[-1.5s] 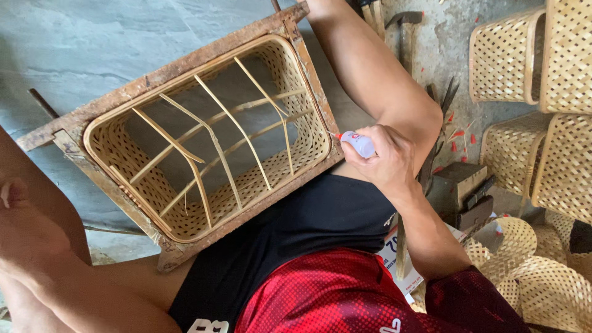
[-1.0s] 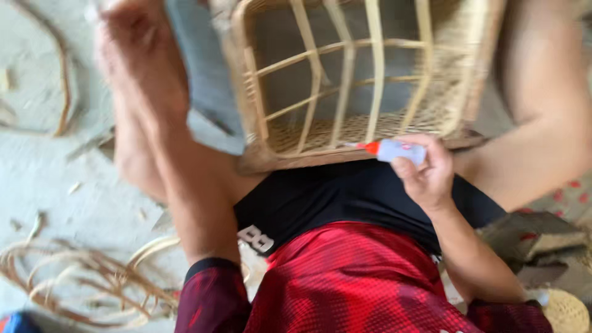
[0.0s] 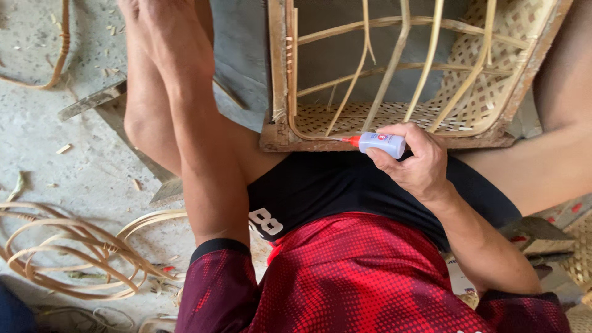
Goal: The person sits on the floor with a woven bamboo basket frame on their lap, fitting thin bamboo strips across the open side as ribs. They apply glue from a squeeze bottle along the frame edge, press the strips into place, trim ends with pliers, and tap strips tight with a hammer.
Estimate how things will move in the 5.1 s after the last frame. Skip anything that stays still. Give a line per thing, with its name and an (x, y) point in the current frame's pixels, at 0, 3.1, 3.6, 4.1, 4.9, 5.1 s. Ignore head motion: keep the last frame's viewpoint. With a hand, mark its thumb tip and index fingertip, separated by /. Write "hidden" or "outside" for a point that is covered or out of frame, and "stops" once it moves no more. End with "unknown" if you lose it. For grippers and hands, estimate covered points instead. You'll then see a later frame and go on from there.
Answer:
white glue bottle with red nozzle: (378, 144) (526, 121) (491, 114) (487, 110) (504, 122) (514, 131)
wooden mould holding a woven basket: (402, 63) (402, 63) (399, 80) (398, 85) (397, 79) (394, 80)
left hand: outside/(163, 4) (261, 30)/(254, 18) (406, 130)/(404, 124) (399, 125)/(395, 124) (392, 125)/(394, 121) (392, 117)/(394, 117)
right hand: (366, 149)/(385, 130) (573, 164)/(579, 140) (543, 176)/(546, 141) (541, 179)/(540, 140) (560, 193)/(564, 157) (573, 199)/(577, 163)

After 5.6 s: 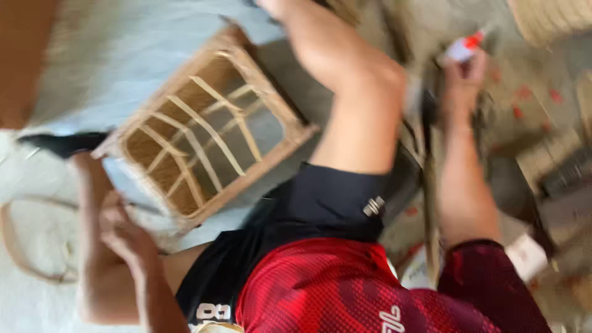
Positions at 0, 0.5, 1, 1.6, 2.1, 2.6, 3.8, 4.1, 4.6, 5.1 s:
white glue bottle with red nozzle: (463, 47) (460, 15) (490, 37) stops
wooden mould holding a woven basket: (208, 134) (208, 134) (208, 134) (208, 134) (208, 134) (208, 134) (208, 134) (208, 134) (208, 134) (250, 129)
long knife with wooden handle: hidden hidden hidden (454, 134) (484, 184) (412, 156) (512, 166) (468, 167) stops
left hand: (139, 200)/(119, 187) (95, 130)/(18, 130) (74, 122)/(25, 128) (373, 59)/(343, 12) (169, 230)/(166, 221) (335, 137)/(341, 127) (181, 213)/(189, 204) (184, 196)/(195, 192) (200, 176)/(211, 174) (202, 177)/(217, 168)
right hand: (452, 54)/(467, 41) outside outside (444, 132)/(453, 122) (481, 137)/(498, 116) (374, 108)/(373, 118) (478, 77)/(487, 67) (463, 109)/(455, 108) (356, 125)/(356, 117) (341, 79)/(346, 92)

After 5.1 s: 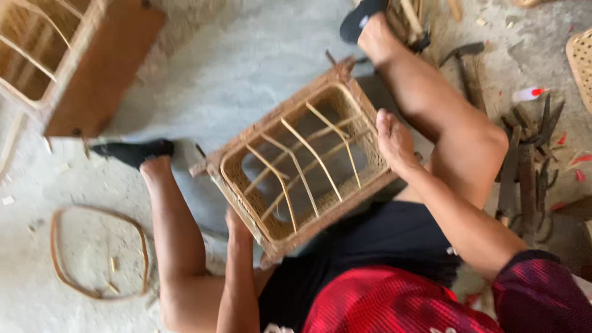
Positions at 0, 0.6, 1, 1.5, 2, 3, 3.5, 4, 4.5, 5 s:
wooden mould holding a woven basket: (301, 159) (205, 64) (260, 108) (284, 154) (276, 151) (289, 168) (293, 171) (287, 155) (290, 163) (290, 163)
long knife with wooden handle: (506, 208) (506, 208) (506, 208) (506, 208) (506, 208) (506, 208) (506, 208) (506, 208) (517, 188) (459, 203)
rectangular bamboo rim hoop: hidden hidden (252, 106) (286, 152) (285, 154) (306, 176) (278, 159) hidden hidden hidden
left hand: (228, 198)/(243, 190) (118, 37)/(131, 47) (310, 165)/(298, 149) (314, 216)/(298, 196) (269, 206)/(243, 194) (242, 214)/(244, 199) (245, 216)/(246, 204) (238, 221)/(246, 213) (267, 221)/(266, 214) (405, 202)/(419, 205)
right hand: (380, 118)/(381, 130) (314, 76)/(282, 93) (362, 67)/(343, 69) (330, 149)/(342, 105) (339, 143)/(342, 107) (264, 196)/(262, 197) (325, 166)/(309, 178) (550, 95)/(559, 93) (531, 173)/(540, 145) (449, 216)/(409, 193)

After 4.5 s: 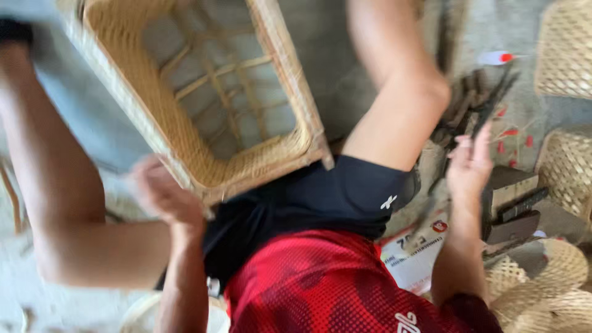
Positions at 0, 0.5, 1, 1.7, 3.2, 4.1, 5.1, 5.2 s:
wooden mould holding a woven basket: (208, 88) (208, 88) (208, 88) (208, 88) (208, 88) (232, 103) (222, 78) (221, 78)
long knife with wooden handle: (453, 162) (399, 194) (395, 216) (353, 200) (282, 130) (67, 253) outside outside
left hand: (180, 165)/(179, 155) (344, 156)/(357, 161) (348, 165)/(361, 166) (309, 169)/(323, 173) (263, 183)/(258, 175) (163, 197)/(162, 186) outside outside
right hand: (461, 141)/(479, 115) (384, 182)/(352, 151) (373, 190)/(356, 163) (335, 200)/(314, 167) (265, 190)/(246, 178) (270, 173)/(257, 155) (279, 170)/(262, 156) (280, 170)/(262, 156)

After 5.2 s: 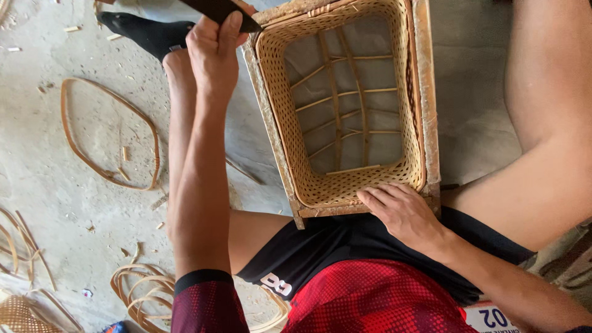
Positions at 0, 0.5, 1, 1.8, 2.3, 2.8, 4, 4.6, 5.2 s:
wooden mould holding a woven basket: (342, 104) (341, 106) (339, 108) (334, 105) (334, 105) (345, 91) (341, 82) (315, 89) (315, 89)
long knife with wooden handle: (217, 9) outside outside outside (568, 271) (571, 291) stops
left hand: (236, 10)/(246, 9) outside outside (526, 107)/(537, 86) (448, 84)/(428, 51) (441, 86)/(434, 57) (425, 42)/(425, 13) (237, 258)/(234, 252) (167, 131)/(164, 117)
right hand: (376, 208)/(361, 189) (377, 210)/(362, 191) (375, 213)/(360, 194) outside outside (456, 62)/(475, 57) unknown

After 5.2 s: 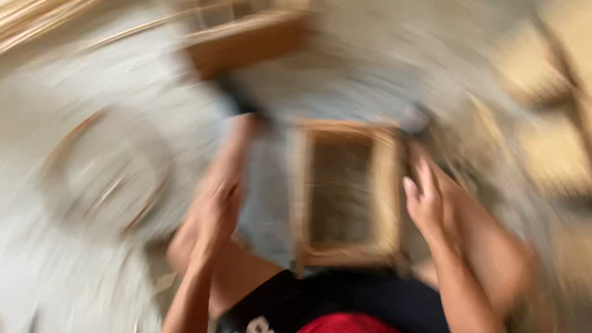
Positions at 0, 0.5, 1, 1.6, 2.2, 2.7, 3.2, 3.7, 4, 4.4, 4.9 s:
long knife with wooden handle: (487, 330) (487, 330) (372, 270) (10, 95) (39, 53) (61, 169) (115, 111) stops
long pale bamboo strip: hidden hidden hidden hidden hidden outside outside outside (48, 77) (193, 156) outside
thin bamboo strip: hidden hidden hidden hidden outside (5, 111) stops
left hand: (238, 188)/(239, 179) (264, 233)/(264, 229) (365, 261)/(368, 250) (105, 136)/(120, 144) (117, 119)/(125, 125) (154, 240)/(165, 244) (180, 190)/(179, 194) (169, 114)/(167, 126) (190, 117)/(185, 123) (321, 202)/(329, 207) (168, 229)/(113, 212)
right hand: (409, 176)/(426, 153) (452, 332)/outside (428, 203)/(437, 186) (301, 170)/(297, 159) (354, 185)/(351, 179) (339, 178)/(337, 171) (349, 185)/(346, 176) (384, 166)/(383, 157) (362, 138)/(362, 128) (332, 202)/(325, 183) (297, 207)/(286, 182)

